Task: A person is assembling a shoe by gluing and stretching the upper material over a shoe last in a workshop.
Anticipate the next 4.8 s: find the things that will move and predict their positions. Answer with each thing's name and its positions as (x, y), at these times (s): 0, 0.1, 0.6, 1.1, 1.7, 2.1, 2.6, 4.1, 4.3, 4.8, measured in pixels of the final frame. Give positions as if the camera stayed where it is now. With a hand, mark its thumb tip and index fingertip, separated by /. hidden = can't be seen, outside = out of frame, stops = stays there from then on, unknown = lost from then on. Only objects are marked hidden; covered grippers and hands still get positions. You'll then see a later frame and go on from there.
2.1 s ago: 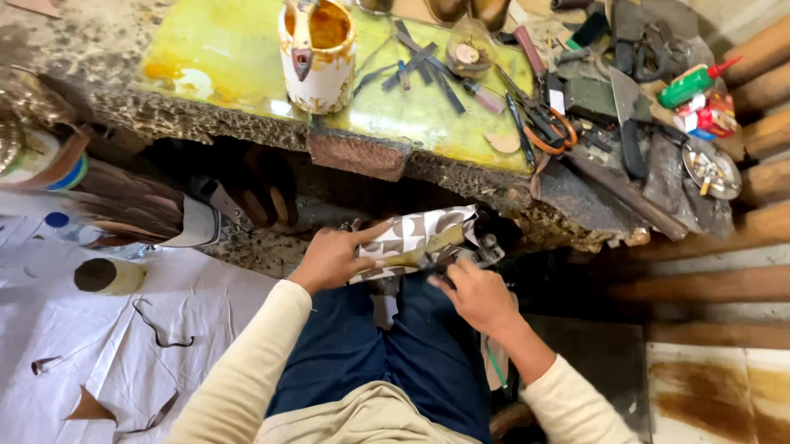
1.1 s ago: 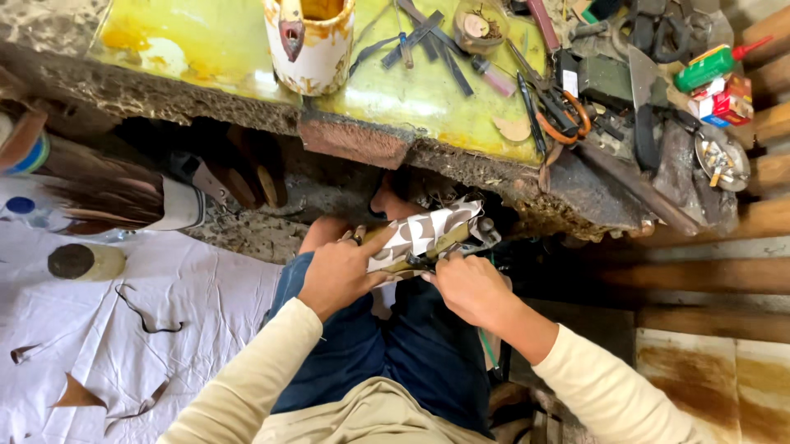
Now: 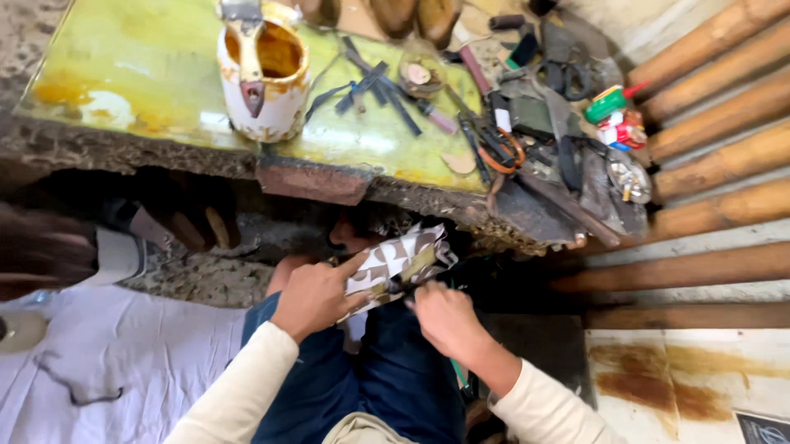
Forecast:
black metal pincers: (422, 294) (418, 284) (407, 293) (398, 300) (414, 297) (435, 296) (425, 285) (432, 296) (438, 297) (440, 310)
left hand: (369, 295)/(366, 255) (369, 300)/(370, 250) (359, 300)/(367, 254) (366, 291)/(363, 248) (366, 282)/(369, 252) (365, 280)/(369, 251) (366, 276)/(367, 248) (386, 276)/(369, 244) (384, 278)/(367, 247) (408, 270)/(373, 255)
right hand: (408, 305)/(423, 307) (411, 297)/(423, 298) (396, 299)/(408, 295) (393, 308)/(397, 307) (397, 303)/(410, 316) (437, 303)/(441, 302) (408, 285)/(420, 282) (420, 300)/(430, 306) (416, 294)/(433, 306) (407, 306)/(437, 328)

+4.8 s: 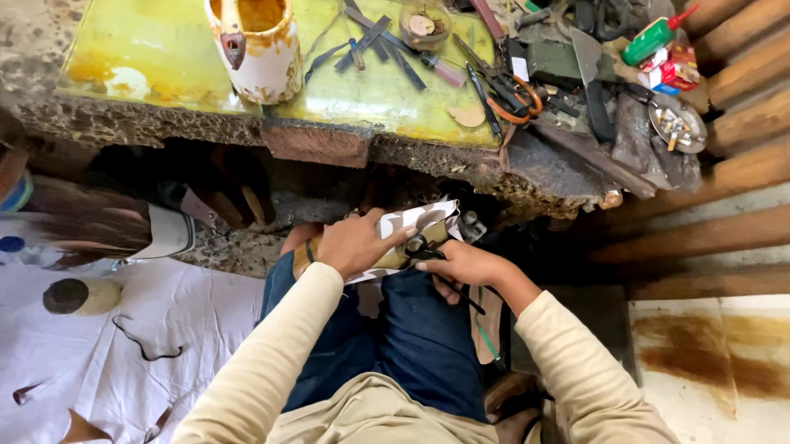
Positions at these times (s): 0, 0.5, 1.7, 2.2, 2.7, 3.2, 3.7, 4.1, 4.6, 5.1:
shoe last with brown-and-white patterned upper: (388, 242) (385, 238) (376, 245) (375, 250) (378, 244) (380, 244) (371, 245) (325, 246) (319, 270) (341, 266)
black metal pincers: (444, 269) (416, 101) (419, 118) (419, 118) (419, 118) (419, 118) (419, 118) (417, 108) (425, 116) (439, 245)
cobbler's hammer with wooden handle: (576, 148) (576, 148) (461, 242) (414, 265) (386, 277) (500, 226) (485, 91) (485, 102) stops
left hand: (413, 231)/(383, 220) (400, 242)/(369, 222) (390, 238)/(374, 228) (370, 184)/(376, 210) (370, 176)/(375, 198) (392, 241)/(378, 226) (418, 253)/(407, 221) (313, 245)/(288, 227) (285, 279)/(269, 260) (269, 291)/(276, 264)
right hand: (415, 268)/(446, 290) (414, 119)/(429, 109) (442, 242)/(455, 226) (397, 260)/(406, 254) (386, 275)/(384, 262) (481, 232)/(496, 229) (458, 91)/(461, 71) (423, 118)/(436, 115) (421, 125)/(446, 131) (416, 264)/(443, 256)

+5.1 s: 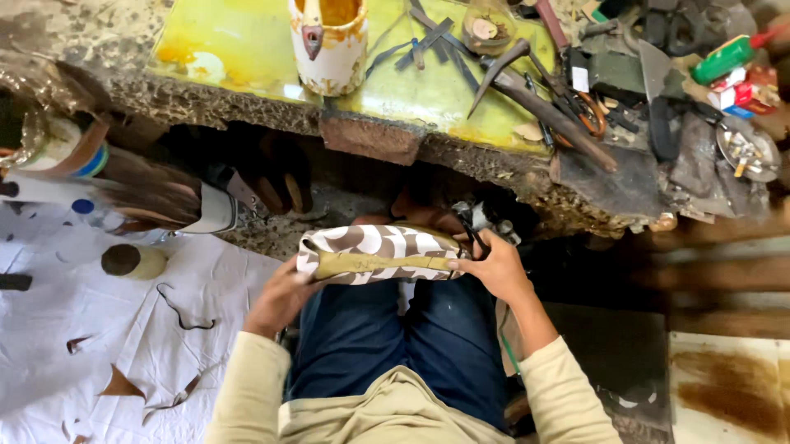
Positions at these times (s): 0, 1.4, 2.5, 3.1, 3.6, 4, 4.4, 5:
shoe last with brown-and-white patterned upper: (380, 253) (397, 251) (398, 251) (401, 249) (392, 240) (399, 249) stops
black metal pincers: (479, 244) (425, 278) (427, 277) (431, 269) (428, 260) (429, 278) (445, 272) (435, 278)
left hand: (311, 267)/(319, 244) (380, 264)/(390, 221) (379, 255)/(394, 216) (383, 256)/(397, 216) (376, 248)/(387, 210) (395, 255)/(398, 217) (399, 243)/(403, 224) (398, 237)/(401, 218)
right hand: (453, 261)/(481, 256) (418, 293)/(423, 301) (418, 283)/(424, 295) (425, 280)/(435, 289) (418, 268)/(433, 270) (425, 283)/(437, 285) (437, 286)/(446, 305) (434, 292)/(448, 294)

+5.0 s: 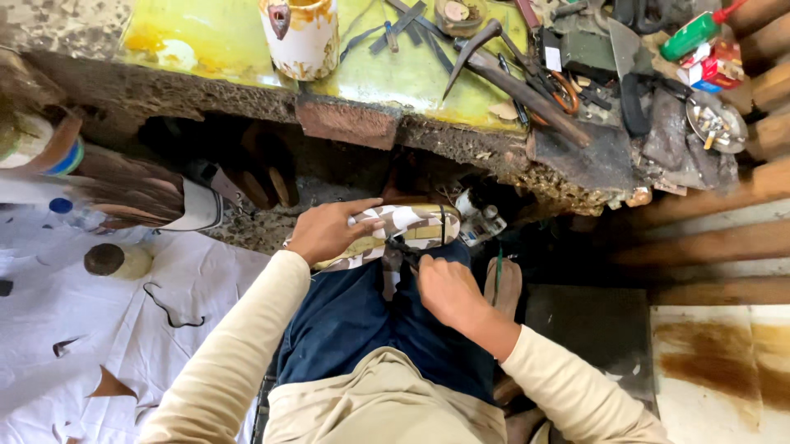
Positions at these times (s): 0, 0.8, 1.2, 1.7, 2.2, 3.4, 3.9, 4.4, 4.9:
shoe last with brown-and-white patterned upper: (380, 234) (380, 239) (377, 236) (379, 232) (371, 233) (371, 244) (366, 238) (375, 242) (360, 242)
black metal pincers: (417, 261) (438, 260) (439, 259) (449, 272) (432, 198) (535, 65) (557, 85) stops
cobbler's hammer with wooden handle: (516, 89) (516, 89) (516, 89) (516, 89) (516, 89) (507, 82) (520, 189) (428, 261) (430, 251)
left hand: (377, 220)/(380, 202) (387, 230)/(383, 207) (399, 234)/(380, 211) (405, 235)/(378, 210) (398, 242)/(370, 212) (390, 242)/(377, 220) (383, 241)/(368, 225) (377, 258)/(372, 229) (345, 260)/(365, 212)
right hand: (417, 275)/(431, 277) (435, 265)/(449, 277) (435, 264)/(448, 269) (435, 274)/(457, 300) (409, 228)/(441, 206) (511, 79)/(528, 59) (479, 195)/(483, 177) (420, 270)/(425, 261) (420, 264)/(428, 242)

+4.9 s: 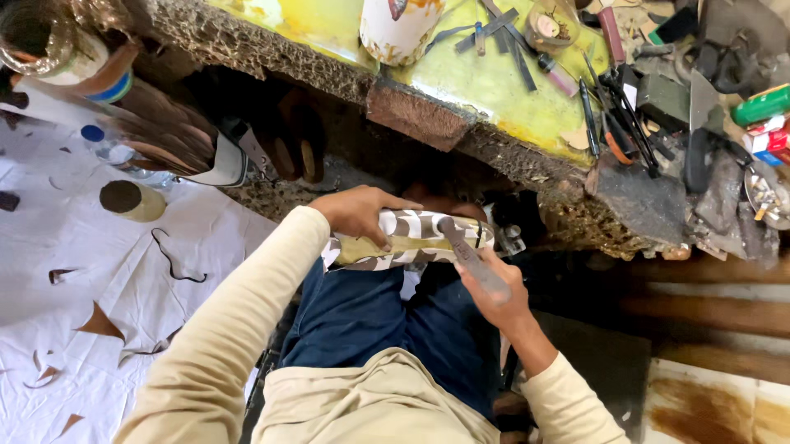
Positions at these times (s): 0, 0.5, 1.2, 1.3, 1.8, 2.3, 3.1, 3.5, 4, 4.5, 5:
shoe last with brown-and-white patterned upper: (407, 239) (415, 239) (435, 250) (433, 260) (409, 246) (409, 254) (422, 272) (429, 272) (412, 274) (429, 251) (435, 256)
cobbler's hammer with wooden handle: (475, 263) (419, 264) (546, 246) (566, 203) (522, 257) (481, 262) (558, 165) (543, 130) stops
left hand: (391, 254)/(416, 210) (397, 260)/(427, 213) (428, 284)/(444, 247) (432, 292)/(452, 257) (402, 255)/(418, 217) (402, 266)/(417, 234) (411, 291)/(437, 244) (417, 306)/(431, 252) (336, 245)/(336, 206) (439, 220)/(427, 189) (430, 208)/(445, 169)
right hand: (459, 273)/(469, 252) (427, 266)/(428, 267) (538, 248)/(550, 234) (552, 192)/(565, 170) (505, 252)/(505, 245) (475, 266)/(487, 261) (533, 134)/(542, 124) (489, 163)/(506, 132) (448, 302)/(442, 247) (463, 248)/(480, 215) (476, 213)/(476, 212)

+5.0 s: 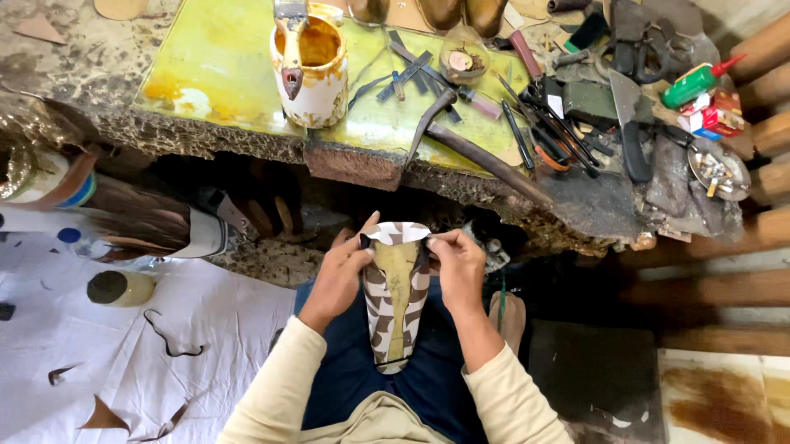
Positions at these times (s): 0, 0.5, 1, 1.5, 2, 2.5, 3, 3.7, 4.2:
shoe last with brown-and-white patterned upper: (396, 294) (397, 294) (390, 298) (391, 295) (391, 293) (416, 305) (431, 309) stops
black metal pincers: (564, 128) (564, 128) (564, 128) (560, 115) (651, 202) (532, 323) (480, 369) (492, 345) (467, 351)
left hand: (377, 251)/(385, 210) (388, 244)/(383, 201) (398, 238)/(402, 225) (389, 256)/(383, 224) (385, 270)/(391, 235) (412, 293)/(424, 253) (425, 320)/(429, 271) (439, 326)/(449, 287) (434, 327)/(444, 290)
right hand: (432, 242)/(431, 241) (427, 242)/(432, 222) (424, 247)/(424, 230) (546, 119)/(550, 116) (626, 202)/(600, 238) (504, 338)/(505, 340) (463, 338)/(446, 370) (478, 332)/(502, 362) (454, 344)/(451, 370)

